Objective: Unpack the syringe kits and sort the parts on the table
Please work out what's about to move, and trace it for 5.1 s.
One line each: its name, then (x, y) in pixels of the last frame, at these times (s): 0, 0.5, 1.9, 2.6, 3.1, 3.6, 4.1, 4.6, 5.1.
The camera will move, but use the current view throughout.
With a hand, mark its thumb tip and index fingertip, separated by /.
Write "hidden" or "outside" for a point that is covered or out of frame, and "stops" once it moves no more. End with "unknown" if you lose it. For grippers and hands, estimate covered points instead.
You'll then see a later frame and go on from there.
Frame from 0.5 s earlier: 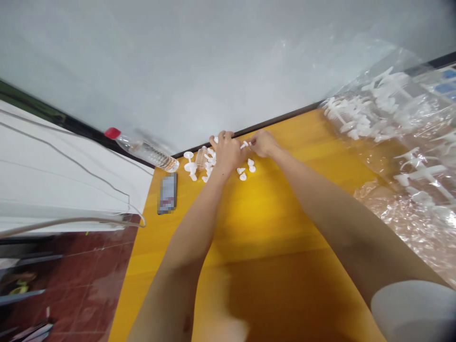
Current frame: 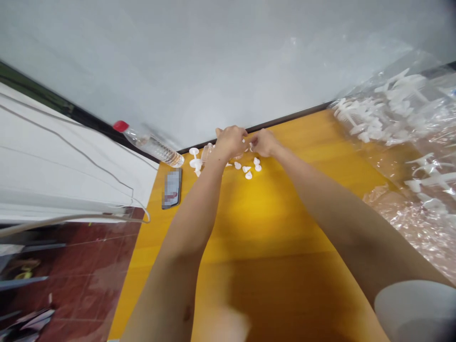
empty clear plastic bag: (413, 233) (413, 233) (413, 233) (413, 233) outside (429, 260) (422, 261) (437, 257) (455, 252)
clear syringe kit bag: hidden hidden hidden hidden hidden (451, 176) (439, 164) (440, 182) hidden
white syringe plunger: hidden hidden hidden hidden hidden hidden hidden (406, 168) (312, 221)
bunch of small white nozzles: hidden hidden hidden hidden hidden hidden hidden (424, 207) (316, 270)
bunch of small white nozzles: (249, 168) (248, 168) (249, 162) (248, 155) stops
left hand: (243, 144)/(245, 141) (239, 162)/(243, 164) (249, 166)/(248, 166) (244, 169)/(243, 163) (379, 227)/(360, 193) (341, 200)/(341, 185) (414, 165)/(388, 149) (396, 150)/(395, 149) (338, 189)/(322, 180)
right hand: (253, 149)/(250, 150) (258, 169)/(257, 160) (256, 175)/(254, 169) (252, 163)/(251, 163) unknown

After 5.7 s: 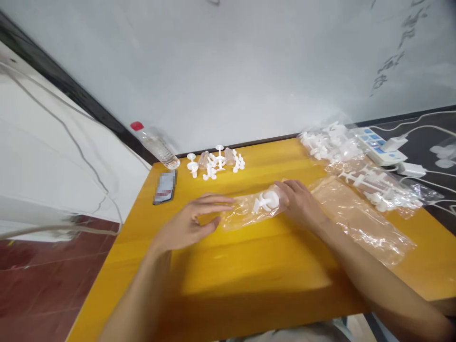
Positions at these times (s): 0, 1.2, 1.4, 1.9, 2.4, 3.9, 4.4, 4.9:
clear syringe kit bag: (253, 207) (263, 208) (268, 224) (280, 229) stops
white syringe plunger: (264, 202) (214, 222) (182, 228) (228, 178) (233, 174) (214, 173) (198, 170) (218, 164)
clear syringe barrel: hidden (230, 217) (206, 219) (261, 192) (259, 189) (245, 186) (242, 186) (278, 146)
white syringe nozzle tip: hidden (249, 209) (231, 207) hidden hidden (264, 146) (251, 148) (251, 148)
bunch of small white nozzles: hidden (278, 199) (287, 210) (295, 214) stops
left hand: (222, 217)/(236, 209) (198, 234)/(198, 235) (170, 241)/(167, 240) (248, 204)/(244, 181) (250, 200)/(245, 187) (231, 187)/(233, 191) (231, 188)/(233, 187) (233, 174)/(229, 174)
right hand: (284, 197)/(275, 184) (281, 215)/(281, 190) (291, 234)/(291, 204) (271, 169)/(286, 195) (270, 179)/(287, 197) (266, 150)/(264, 145) (254, 150)/(257, 145) (274, 136)/(275, 147)

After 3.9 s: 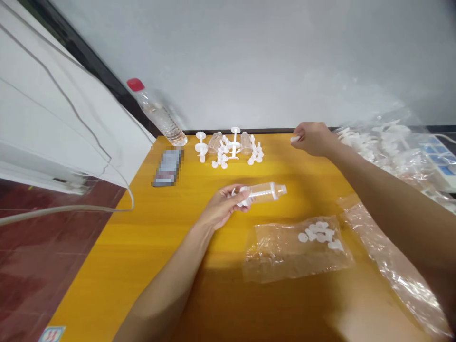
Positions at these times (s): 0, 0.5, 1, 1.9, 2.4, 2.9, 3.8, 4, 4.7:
white syringe plunger: (242, 197) (240, 195) (249, 175) (277, 142) (269, 143) stops
clear syringe barrel: (265, 192) (264, 192) (320, 145) (284, 153) (283, 153) (281, 152) (279, 150) (280, 149) (279, 145)
white syringe nozzle tip: (294, 140) (274, 138) (274, 138) hidden hidden hidden hidden hidden hidden
left hand: (249, 192)/(248, 192) (248, 192)/(248, 188) (254, 176)/(248, 172) (282, 147)/(272, 137) (272, 164)/(275, 153) (260, 169)/(262, 160) (270, 162)/(271, 157) (271, 158)/(273, 162) (255, 187)/(253, 183)
right hand: (295, 146)/(293, 139) (278, 143)/(282, 136) (320, 132)/(314, 146) (283, 141)/(288, 159) (281, 145)/(289, 160) (278, 146)/(287, 159) (277, 143)/(282, 154) (280, 142)/(285, 155) (284, 139)/(292, 149)

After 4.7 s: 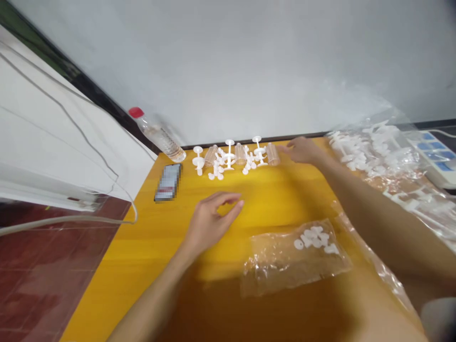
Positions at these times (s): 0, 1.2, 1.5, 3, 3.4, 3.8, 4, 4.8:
clear syringe kit bag: (294, 257) (286, 245) (287, 250) (404, 269) (413, 274) (401, 264) stops
bunch of small white nozzles: (315, 239) (303, 244) (304, 251) (274, 235) (279, 238) (273, 243) (271, 241) (270, 239)
left hand: (245, 201)/(244, 196) (250, 247)/(252, 235) (248, 244)/(251, 235) (286, 247)/(286, 223) (285, 248)/(290, 237) (269, 263)/(268, 229) (260, 259)/(264, 241) (277, 163)/(275, 159)
right hand: (275, 150)/(285, 158) (325, 239)/(326, 241) (324, 234)/(324, 239) unknown

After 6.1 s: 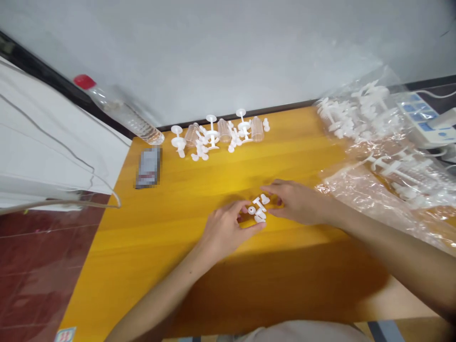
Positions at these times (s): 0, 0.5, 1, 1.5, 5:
bunch of small white nozzles: (259, 208) (260, 211) (260, 211) (261, 213) (271, 130)
left hand: (260, 223)/(253, 207) (265, 141)/(263, 141) (268, 127)/(267, 122) (253, 205)/(265, 202) (372, 145)/(354, 150)
right hand: (270, 208)/(265, 202) (281, 195)/(283, 202) (279, 134)/(279, 133) (267, 140)/(271, 127) unknown

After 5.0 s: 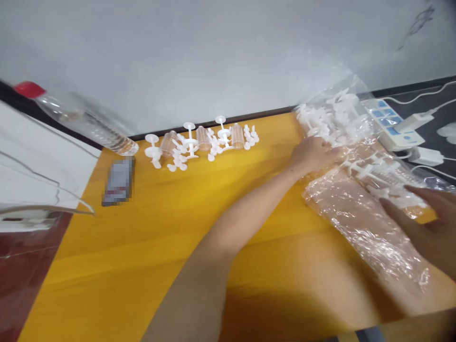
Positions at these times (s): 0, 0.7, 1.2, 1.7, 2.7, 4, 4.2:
clear syringe kit bag: (378, 173) (415, 151) hidden (241, 227) (234, 235) (249, 239) (257, 241)
clear syringe with white plunger: (376, 175) (412, 158) hidden (245, 229) (246, 233) (167, 245) (161, 238)
left hand: (345, 152)/(330, 156) outside/(424, 130) unknown

